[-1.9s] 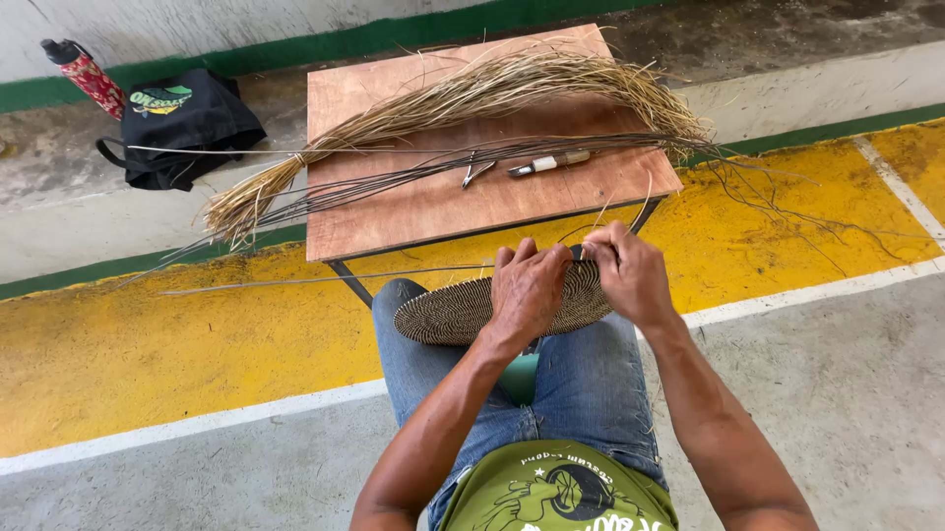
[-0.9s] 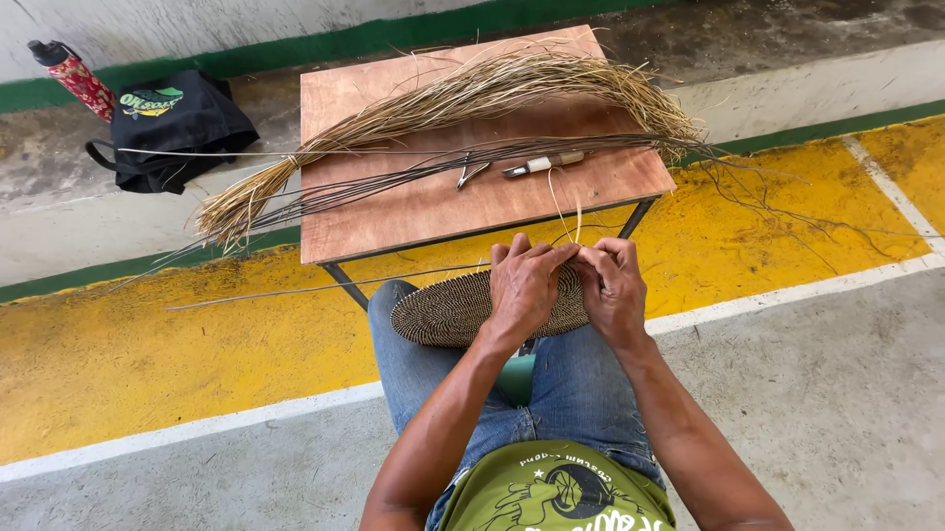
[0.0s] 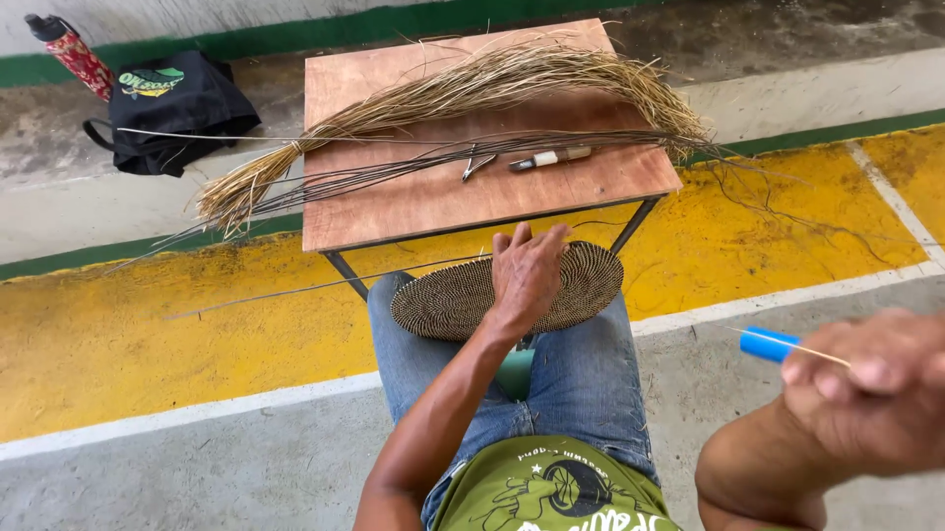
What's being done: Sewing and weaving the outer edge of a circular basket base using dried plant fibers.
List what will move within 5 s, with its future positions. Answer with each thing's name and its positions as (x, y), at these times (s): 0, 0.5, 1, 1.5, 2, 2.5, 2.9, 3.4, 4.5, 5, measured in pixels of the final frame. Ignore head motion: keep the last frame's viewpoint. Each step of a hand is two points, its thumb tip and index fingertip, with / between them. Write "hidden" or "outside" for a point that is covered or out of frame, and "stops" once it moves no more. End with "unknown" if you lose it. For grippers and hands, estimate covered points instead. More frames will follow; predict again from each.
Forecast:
blue-handled awl: (771, 345) (649, 286) (576, 251) (598, 263) (619, 274) (622, 281) (622, 274) (619, 270) (606, 239) (669, 280)
pale fiber sewing strand: (820, 354) (583, 296) (603, 327) (632, 226) (632, 290) (630, 261) (628, 253) (634, 223) (592, 189) (580, 219)
left hand: (562, 249)/(568, 234) (569, 263)/(565, 257) (572, 265)/(565, 261) (571, 264)/(567, 260) (563, 275)/(544, 270) (541, 263)/(530, 253) (552, 252)/(564, 251) (568, 255)/(560, 251) (549, 274)/(581, 253) (560, 268)/(574, 248)
right hand: outside/(885, 399) (605, 231)/(607, 223) (588, 247)/(585, 241) (593, 255)/(586, 254) (586, 269)/(585, 265) (598, 268)/(581, 259) (593, 268)/(580, 255) (591, 254)/(596, 245) (571, 241)/(572, 235) (578, 266)/(577, 255)

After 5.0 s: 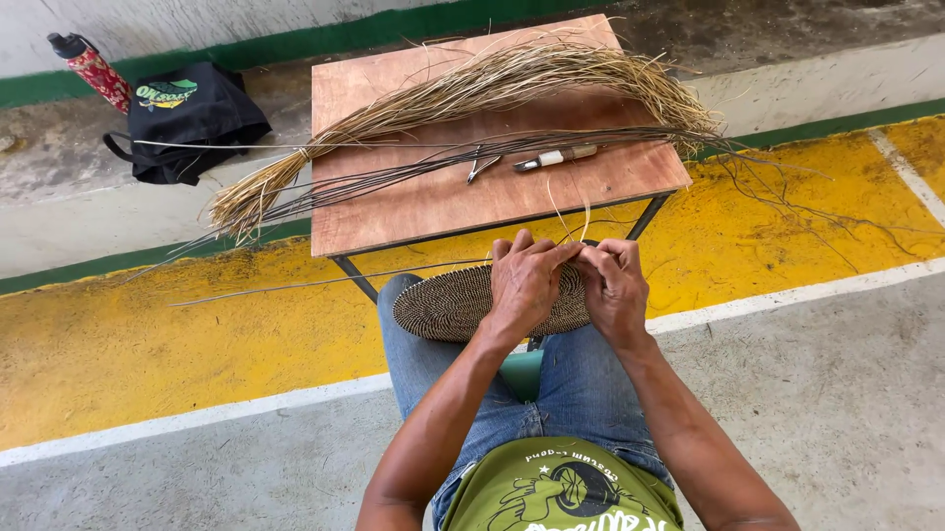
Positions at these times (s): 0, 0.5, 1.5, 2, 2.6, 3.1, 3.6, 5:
blue-handled awl: (674, 274) (784, 343) (574, 252) hidden hidden hidden hidden hidden
pale fiber sewing strand: (582, 214) (748, 323) (609, 328) (603, 319) (594, 221) (585, 200) (589, 214) (579, 294)
left hand: (564, 263)/(577, 244) (554, 260)/(575, 241) (568, 271)/(563, 262) (558, 277)/(563, 265) (565, 257)/(568, 247) (562, 275)/(581, 254) (563, 258)/(576, 244) (550, 272)/(559, 257)
right hand: (582, 261)/(580, 250) (943, 385)/(878, 388) (583, 249)/(583, 242) (581, 251)/(573, 256) (582, 270)/(586, 253) (576, 241)/(577, 239) (575, 265)/(579, 250) (592, 237)/(589, 225)

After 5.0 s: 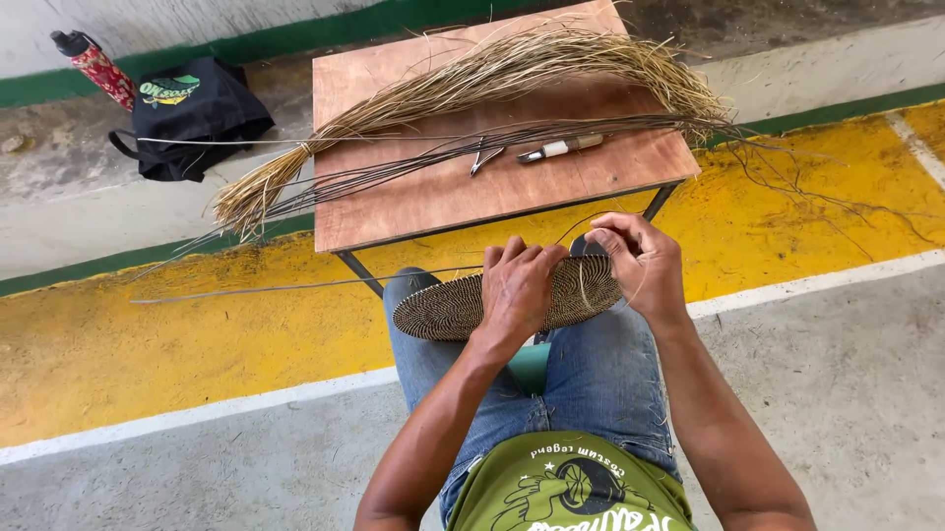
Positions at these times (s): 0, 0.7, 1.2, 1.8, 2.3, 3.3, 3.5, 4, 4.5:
pale fiber sewing strand: (585, 291) (603, 310) (606, 205) (592, 190) (574, 213) (581, 307) (602, 321) (607, 312) (607, 308)
left hand: (555, 268)/(564, 253) (562, 265)/(556, 260) (558, 241)/(557, 236) (554, 261)/(581, 237) (559, 252)/(576, 234) (553, 273)/(557, 258) (552, 275)/(553, 258) (556, 269)/(549, 266) (558, 273)/(550, 268)
right hand: (598, 233)/(595, 220) (584, 248)/(579, 250) (575, 261)/(583, 239) (571, 229)/(571, 223) (589, 252)/(583, 241) (583, 242)/(581, 235) (579, 251)/(576, 240) (582, 244)/(576, 247) (583, 247)/(578, 252)

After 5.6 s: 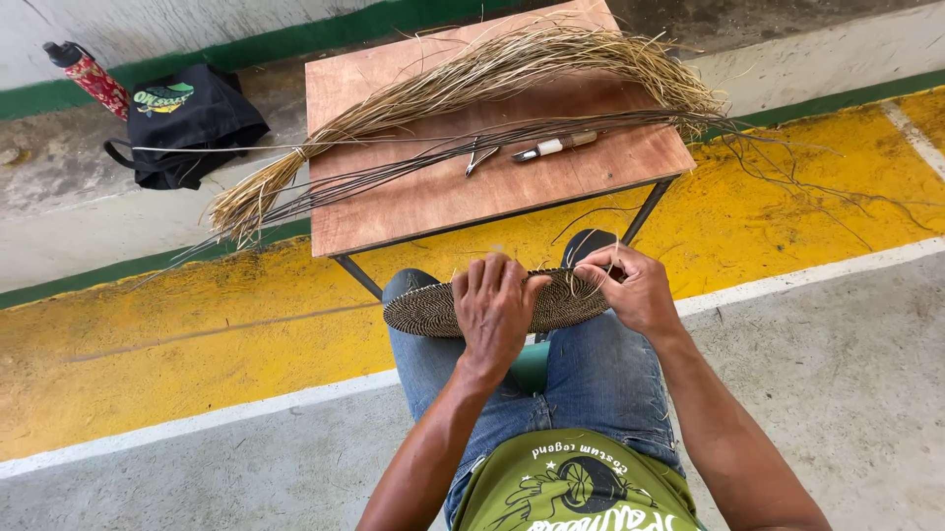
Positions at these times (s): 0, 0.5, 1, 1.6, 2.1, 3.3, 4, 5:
pale fiber sewing strand: (594, 289) (608, 230) (578, 203) (564, 224) hidden (589, 300) (569, 286) (587, 226)
left hand: (549, 278)/(519, 272) (549, 262)/(546, 256) (544, 276)/(576, 252) (544, 271)/(564, 247) (536, 270)/(563, 249) (552, 266)/(549, 251) (553, 265)/(550, 262) (543, 263)/(545, 254)
right hand: (579, 273)/(581, 267) (571, 281)/(576, 259) (568, 238)/(566, 236) (572, 264)/(570, 253) (767, 236)/(791, 231) (574, 244)/(569, 239) (568, 250)/(561, 253) (581, 270)/(586, 259)

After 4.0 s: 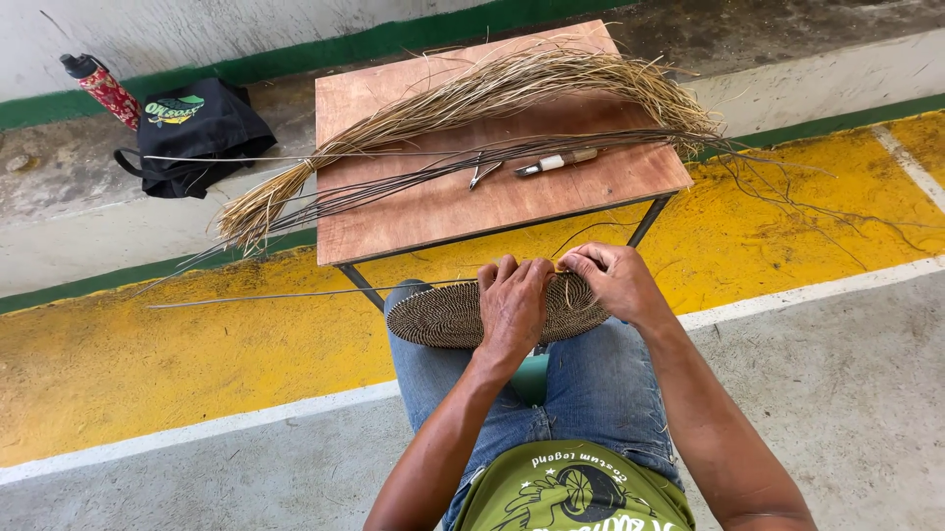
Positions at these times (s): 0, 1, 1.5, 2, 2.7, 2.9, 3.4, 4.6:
pale fiber sewing strand: (570, 296) (587, 238) (564, 233) (572, 237) (563, 290) (569, 326) (582, 304) (576, 235)
left hand: (554, 275)/(551, 272) (545, 273)/(546, 264) (548, 273)/(538, 268) (548, 271)/(537, 268) (547, 266)/(533, 262) (539, 268)/(536, 265) (537, 275)/(528, 271) (534, 269)/(529, 260)
right hand: (568, 261)/(562, 264) (582, 281)/(586, 270) (558, 281)/(566, 273) (559, 279)/(563, 268) (691, 298)/(699, 298) (621, 251)/(614, 234) (564, 254)/(560, 249) (551, 299)/(555, 280)

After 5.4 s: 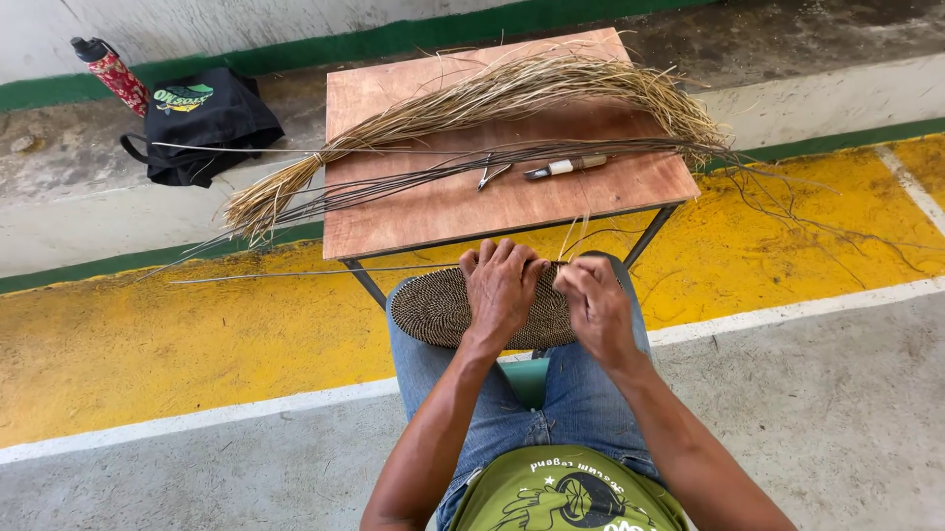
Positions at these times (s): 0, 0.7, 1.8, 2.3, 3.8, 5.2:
blue-handled awl: hidden (637, 275) (624, 318) hidden (592, 259) (625, 318)
pale fiber sewing strand: (579, 233) (573, 321) (572, 291) (577, 234) (565, 293) (571, 267)
left hand: (550, 262)/(535, 260) (539, 259)/(534, 255) (540, 274)/(534, 268) (538, 261)/(529, 257) (532, 273)/(531, 266) (537, 275)/(536, 267)
right hand: (561, 280)/(561, 270) (618, 254)/(606, 244) (558, 264)/(555, 268) (581, 270)/(591, 263) (565, 250)/(562, 241) (579, 272)/(574, 267)

